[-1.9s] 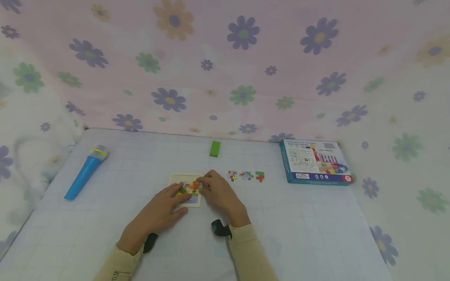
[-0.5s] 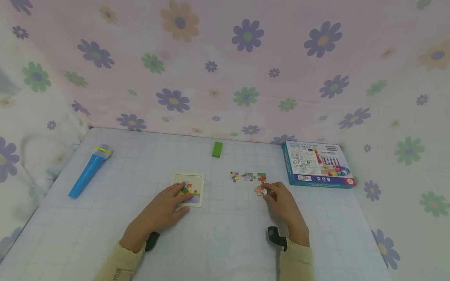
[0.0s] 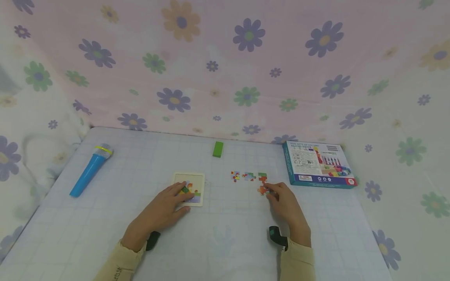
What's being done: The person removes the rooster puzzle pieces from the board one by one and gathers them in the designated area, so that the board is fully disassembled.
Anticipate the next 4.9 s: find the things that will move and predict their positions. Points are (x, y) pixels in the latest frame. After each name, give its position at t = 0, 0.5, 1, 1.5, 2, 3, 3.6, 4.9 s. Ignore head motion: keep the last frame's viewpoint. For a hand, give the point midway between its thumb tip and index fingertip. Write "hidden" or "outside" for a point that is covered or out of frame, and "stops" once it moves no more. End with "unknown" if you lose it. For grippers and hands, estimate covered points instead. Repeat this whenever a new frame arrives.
right hand: (271, 191) (271, 192) (271, 192) (272, 192) (266, 186) (195, 187) stops

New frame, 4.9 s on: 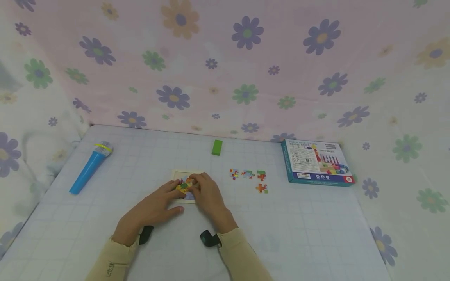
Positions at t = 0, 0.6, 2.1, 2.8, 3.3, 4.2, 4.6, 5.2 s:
green multicolored center puzzle piece: (187, 184) (191, 187) (245, 187) stops
right hand: (192, 183) (197, 186) (253, 186) (256, 189) (256, 190) (256, 190) (256, 190) (253, 185)

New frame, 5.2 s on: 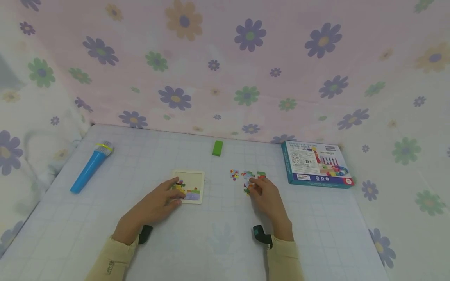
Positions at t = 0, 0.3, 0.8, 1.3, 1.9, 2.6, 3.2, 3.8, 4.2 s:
right hand: (253, 186) (239, 188) (204, 193) (191, 188) (186, 185) stops

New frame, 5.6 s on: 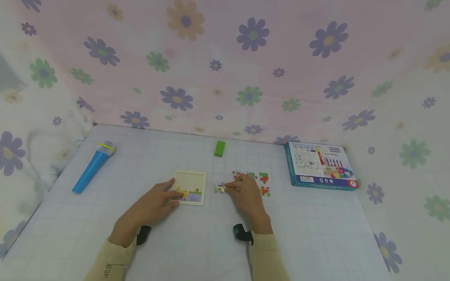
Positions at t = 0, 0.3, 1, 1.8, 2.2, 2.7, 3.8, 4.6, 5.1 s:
purple, yellow and green puzzle piece: (221, 188) (227, 189) (237, 190) (236, 190) (236, 190) (236, 190) hidden (237, 190) (237, 190)
right hand: (229, 188) (236, 190) (246, 191) (245, 192) (246, 192) (246, 192) (222, 191) (197, 195) (198, 194)

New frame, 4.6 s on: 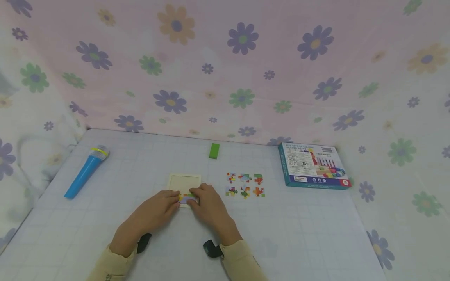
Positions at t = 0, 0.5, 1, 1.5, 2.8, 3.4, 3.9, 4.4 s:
lavender and green corner puzzle piece: (191, 198) (190, 199) (191, 199) (190, 199) (186, 203) (189, 202) (208, 204) (239, 208)
right hand: (192, 197) (193, 196) (193, 198) (193, 200) (190, 205) (193, 204) (212, 205) (243, 210)

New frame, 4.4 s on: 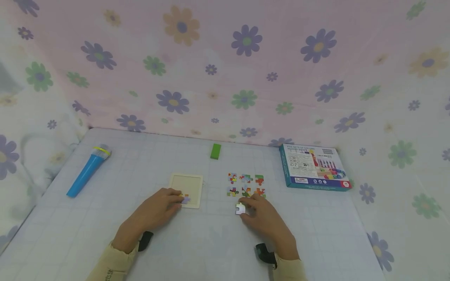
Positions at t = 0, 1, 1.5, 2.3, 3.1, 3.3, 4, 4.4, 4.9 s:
lavender and green corner puzzle piece: (240, 208) (263, 209) stops
left hand: (186, 204) (185, 203) (185, 203) (183, 204) (178, 199) stops
right hand: (244, 211) (266, 211) (267, 211) (268, 208) (221, 202) (210, 203) (189, 202) stops

